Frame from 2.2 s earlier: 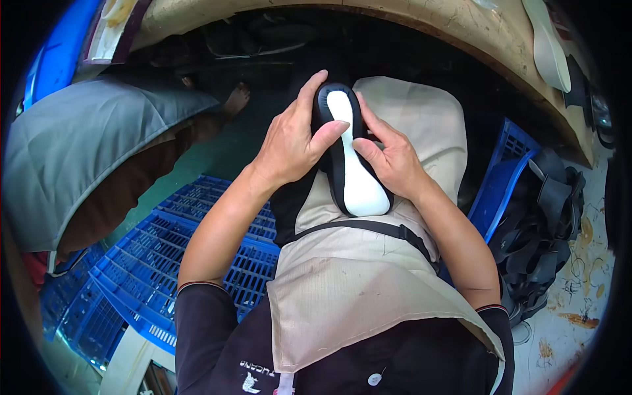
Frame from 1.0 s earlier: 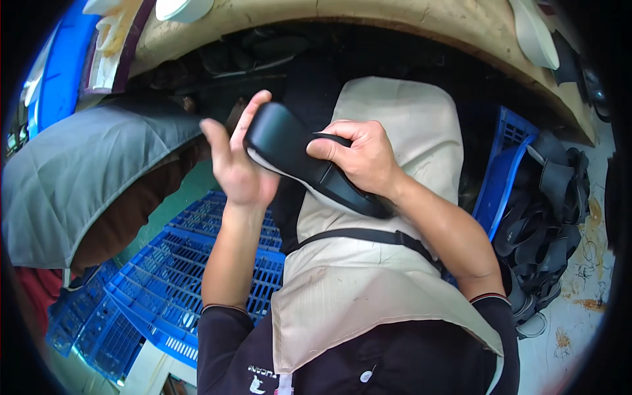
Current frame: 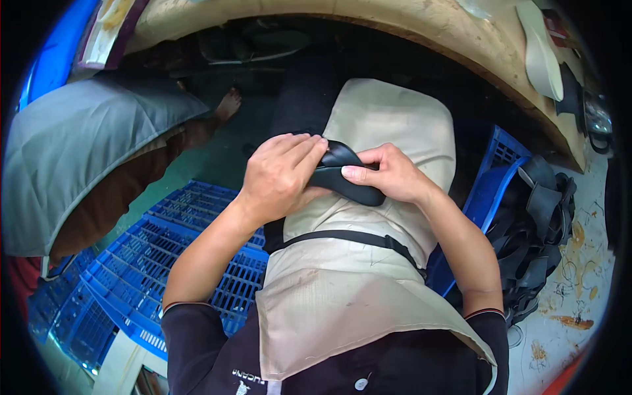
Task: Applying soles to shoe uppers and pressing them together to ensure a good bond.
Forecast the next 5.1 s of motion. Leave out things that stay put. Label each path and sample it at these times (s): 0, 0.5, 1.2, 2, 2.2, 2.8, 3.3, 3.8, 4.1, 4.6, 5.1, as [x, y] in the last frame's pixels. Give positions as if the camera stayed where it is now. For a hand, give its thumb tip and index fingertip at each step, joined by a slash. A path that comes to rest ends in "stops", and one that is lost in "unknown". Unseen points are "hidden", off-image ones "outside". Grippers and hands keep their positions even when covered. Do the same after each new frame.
black wedge sandal with white sole: [336, 170] [310, 191] [279, 207] hidden hidden hidden hidden hidden hidden hidden hidden
black cross-strap shoe upper: [570, 94] [570, 94] [570, 94] [570, 94] [570, 94] [595, 155] [310, 126] [298, 150] [327, 159] [298, 122] [361, 127]
white wedge sole: outside outside outside outside outside outside outside hidden hidden [530, 179] [447, 177]
left hand: [319, 187]/[324, 140] [293, 192]/[240, 135] [197, 165]/[206, 155] [164, 177]/[190, 163] [181, 168]/[211, 153] [517, 122]/[504, 116] [116, 106]/[137, 70] [88, 169]/[97, 116] unknown
right hand: [344, 184]/[342, 179] [346, 244]/[348, 211] [328, 267]/[329, 211] unknown

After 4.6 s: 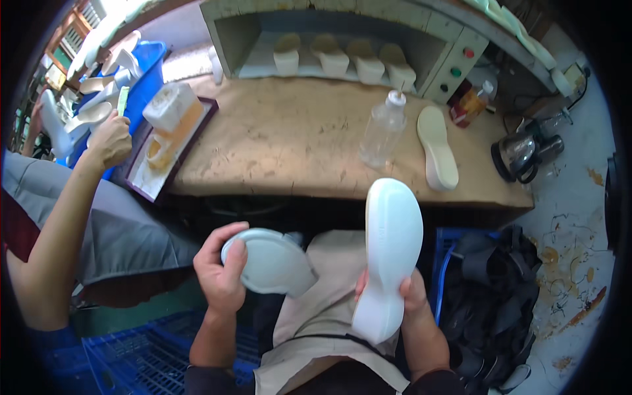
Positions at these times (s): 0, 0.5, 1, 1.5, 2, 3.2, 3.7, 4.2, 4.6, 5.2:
black cross-strap shoe upper: [271, 263] [309, 261] [299, 273] [298, 274] [322, 269] [311, 276] [310, 280] [306, 283] [304, 288] [315, 279]
white wedge sole: [389, 257] [356, 277] [333, 277] [328, 279] [322, 293] [343, 280] [334, 279] [329, 276] [323, 280] [343, 264]
left hand: [240, 245]/[244, 228] [276, 242]/[293, 239] [274, 249]/[292, 249] [276, 251]/[291, 252] [278, 256]/[298, 254] [288, 250]/[298, 242] [294, 250]/[308, 246] [289, 249]/[304, 246] [289, 247]/[302, 243] [297, 232]/[311, 229]
right hand: [407, 287]/[365, 254] [354, 284]/[348, 273] [326, 278]/[328, 273] [319, 278]/[324, 272] [323, 286]/[337, 283] [334, 300]/[323, 267] [327, 293]/[325, 274] [320, 291]/[318, 272] [318, 290]/[318, 261] [322, 283]/[320, 266]

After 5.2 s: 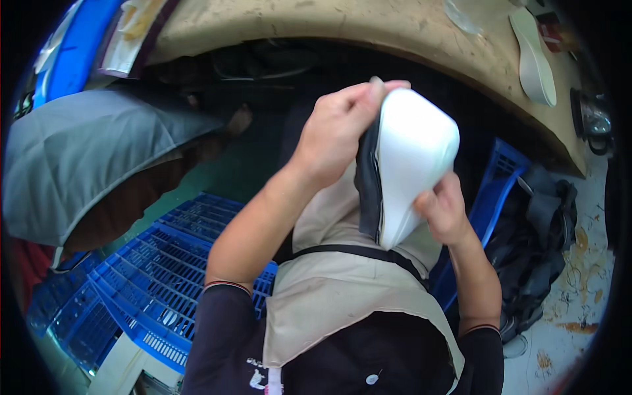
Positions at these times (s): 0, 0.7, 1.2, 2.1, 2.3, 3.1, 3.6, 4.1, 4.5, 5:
black cross-strap shoe upper: [368, 173] [383, 178] [414, 135] [380, 177] [380, 178] [380, 186] [375, 183] [364, 184] [359, 181] [353, 173]
white wedge sole: [413, 158] [414, 172] [444, 156] [348, 167] [348, 165] [351, 174] [346, 171] [337, 174] [335, 165] [327, 163]
left hand: [376, 88]/[392, 91] [384, 161]/[386, 155] [398, 163]/[379, 121] [357, 162]/[344, 143] [354, 161]/[347, 148] [354, 170]/[355, 157] [351, 169]/[352, 154] [341, 170]/[339, 158] [340, 165]/[336, 151] [330, 158]/[327, 156]
right hand: [406, 199]/[398, 160] [403, 201]/[404, 161] [436, 192]/[436, 142] [392, 154]/[382, 145] [395, 151]/[384, 144] [393, 158]/[384, 150] [387, 161]/[377, 150] [364, 187]/[363, 176] [356, 181]/[357, 169] [339, 231]/[344, 194]

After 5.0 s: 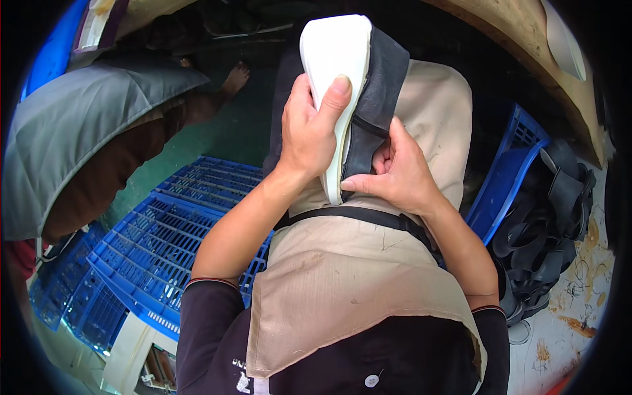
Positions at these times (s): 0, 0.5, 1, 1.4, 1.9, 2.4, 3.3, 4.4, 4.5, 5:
black cross-strap shoe upper: [373, 107] [368, 97] outside outside hidden [172, 25] [220, 39] [244, 80] [238, 77] [238, 50]
white wedge sole: [336, 91] [326, 77] outside hidden hidden hidden outside [227, 8] [227, 5] outside
left hand: [341, 79]/[335, 83] [332, 66]/[332, 74] outside unknown
right hand: [351, 188]/[358, 137] [345, 150]/[351, 120] unknown

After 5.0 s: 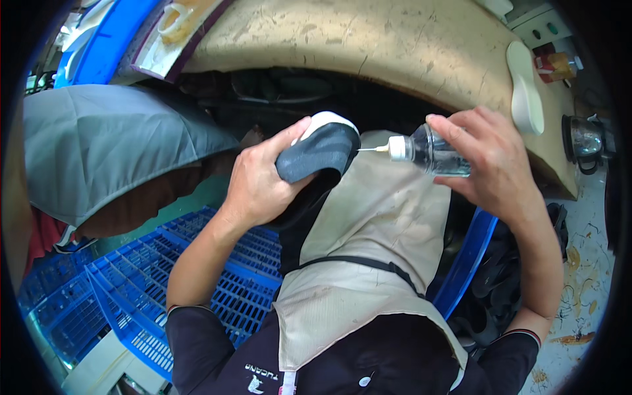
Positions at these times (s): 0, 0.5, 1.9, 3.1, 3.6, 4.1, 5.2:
black cross-strap shoe upper: [316, 166] [400, 143] [391, 202] [463, 228] [445, 227] [425, 200] [409, 213]
white wedge sole: [324, 124] [420, 53] [400, 155] [470, 205] [450, 204] hidden hidden
clear glue bottle with needle nozzle: [434, 150] [508, 59] hidden hidden hidden [492, 56] [492, 56]
left hand: [302, 175]/[306, 126] [398, 139]/[388, 71] [375, 185]/[393, 161] [464, 219]/[461, 210] [441, 198]/[441, 201] [423, 180]/[417, 154] [407, 147]/[392, 176]
right hand: [453, 171]/[436, 118] [547, 55]/[554, 34] [421, 188]/[414, 163] [475, 229]/[471, 219] [459, 213]/[454, 212] [438, 158]/[436, 168] [407, 233]/[416, 173]

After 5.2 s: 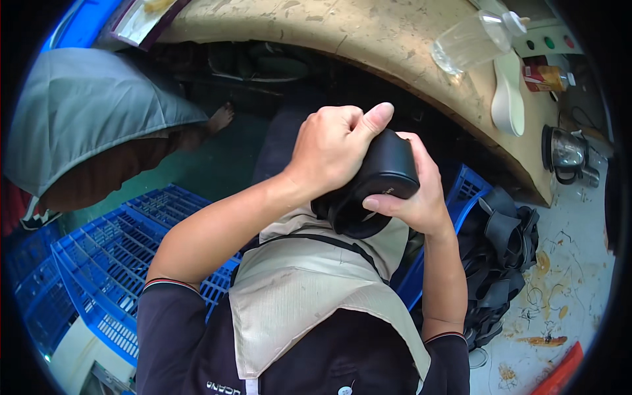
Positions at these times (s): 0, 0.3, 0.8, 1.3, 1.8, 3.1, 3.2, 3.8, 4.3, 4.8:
black cross-strap shoe upper: [370, 185] [353, 190] [355, 182] [348, 160] [339, 180] [325, 148] [332, 149] [341, 167] [326, 172] [319, 164]
white wedge sole: hidden hidden hidden [361, 89] [355, 106] hidden hidden hidden hidden hidden
left hand: [372, 111]/[354, 143] [360, 127]/[344, 148] [331, 177]/[342, 122] [298, 171]/[296, 141] [336, 123]/[351, 103] [320, 72]/[332, 82] [325, 74]/[336, 84] [327, 98]/[335, 116] [296, 105]/[318, 120] [282, 93]/[315, 109]
right hand: [367, 206]/[381, 143] [346, 213]/[365, 159] [341, 212]/[366, 108] [362, 141]/[367, 80] [362, 127]/[364, 107] [353, 88]/[350, 101] [357, 86]/[358, 102] [346, 88]/[354, 123] [336, 106]/[340, 138] [334, 113]/[334, 145]

